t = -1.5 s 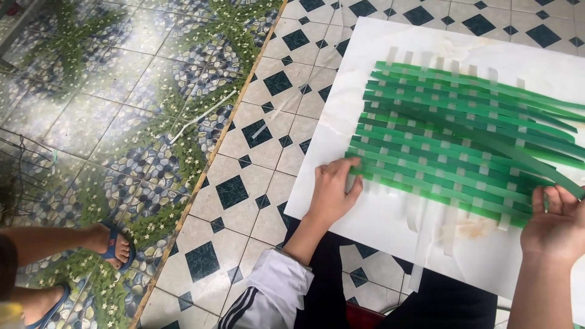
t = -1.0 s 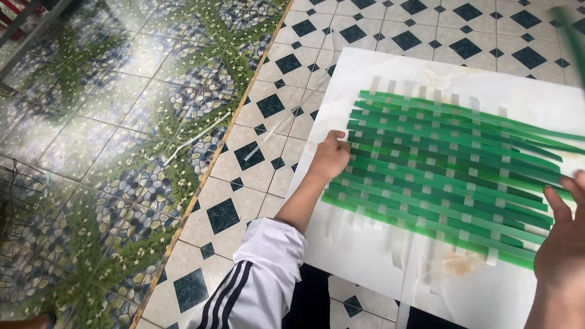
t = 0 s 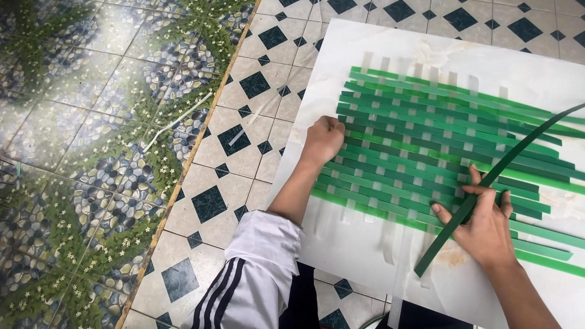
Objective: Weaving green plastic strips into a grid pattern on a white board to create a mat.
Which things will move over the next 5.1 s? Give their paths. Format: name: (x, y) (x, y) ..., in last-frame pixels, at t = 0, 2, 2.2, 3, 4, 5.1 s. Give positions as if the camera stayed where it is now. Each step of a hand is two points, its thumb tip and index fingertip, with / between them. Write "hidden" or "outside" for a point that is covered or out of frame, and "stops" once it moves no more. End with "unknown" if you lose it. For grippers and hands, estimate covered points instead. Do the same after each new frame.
long dark green plastic strip: (494, 174) hidden outside (430, 287) outside outside
left hand: (337, 125)/(340, 127) (339, 259)/(374, 218) (338, 278)/(362, 246) (326, 246)/(333, 244) (366, 274)/(363, 275) (426, 222)/(435, 209)

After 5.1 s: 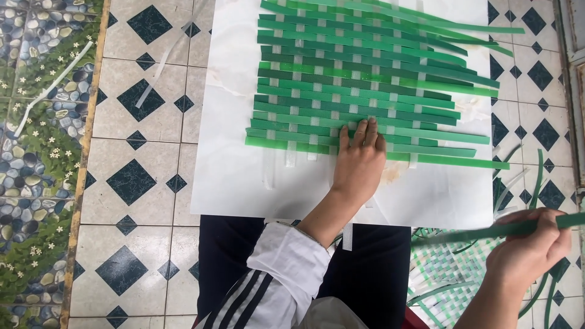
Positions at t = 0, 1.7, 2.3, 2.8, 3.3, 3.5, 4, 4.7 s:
long dark green plastic strip: (523, 227) (408, 82) (448, 115) stops
left hand: (369, 152)/(376, 138) (310, 200)/(317, 191) (311, 200)/(317, 190) (313, 199)/(320, 190) (314, 200)/(321, 190) (311, 196)/(317, 187) (312, 197)/(318, 188) (339, 221)/(346, 216)
right hand: (548, 214)/(528, 218) (405, 131)/(419, 119) (421, 209)/(410, 225) unknown

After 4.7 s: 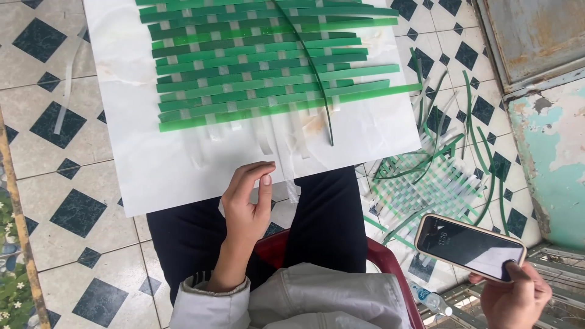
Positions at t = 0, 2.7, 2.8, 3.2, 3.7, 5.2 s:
long dark green plastic strip: (306, 50) (306, 50) (306, 50) (306, 50) (334, 8) (350, 164)
left hand: (266, 176)/(273, 169) (230, 162)/(242, 155) (228, 164)/(241, 159) (228, 171)/(241, 165) (228, 170)/(241, 163) (315, 185)/(315, 175)

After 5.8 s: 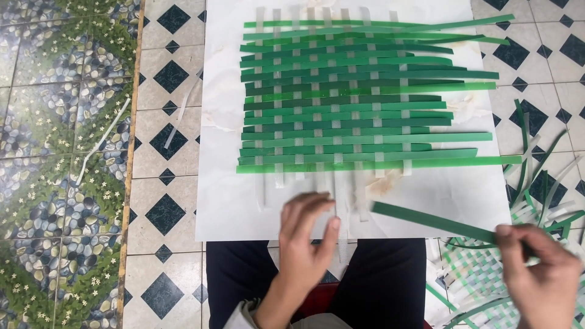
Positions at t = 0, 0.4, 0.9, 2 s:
long dark green plastic strip: (501, 239) (510, 221) (456, 203) (441, 249)
left hand: (340, 220)/(336, 205) (363, 204)/(355, 178) (347, 205)/(334, 178) (348, 209)/(335, 179)
right hand: (497, 230)/(493, 241) (506, 216)/(518, 233) (450, 196)/(460, 213) (458, 247)/(464, 243)

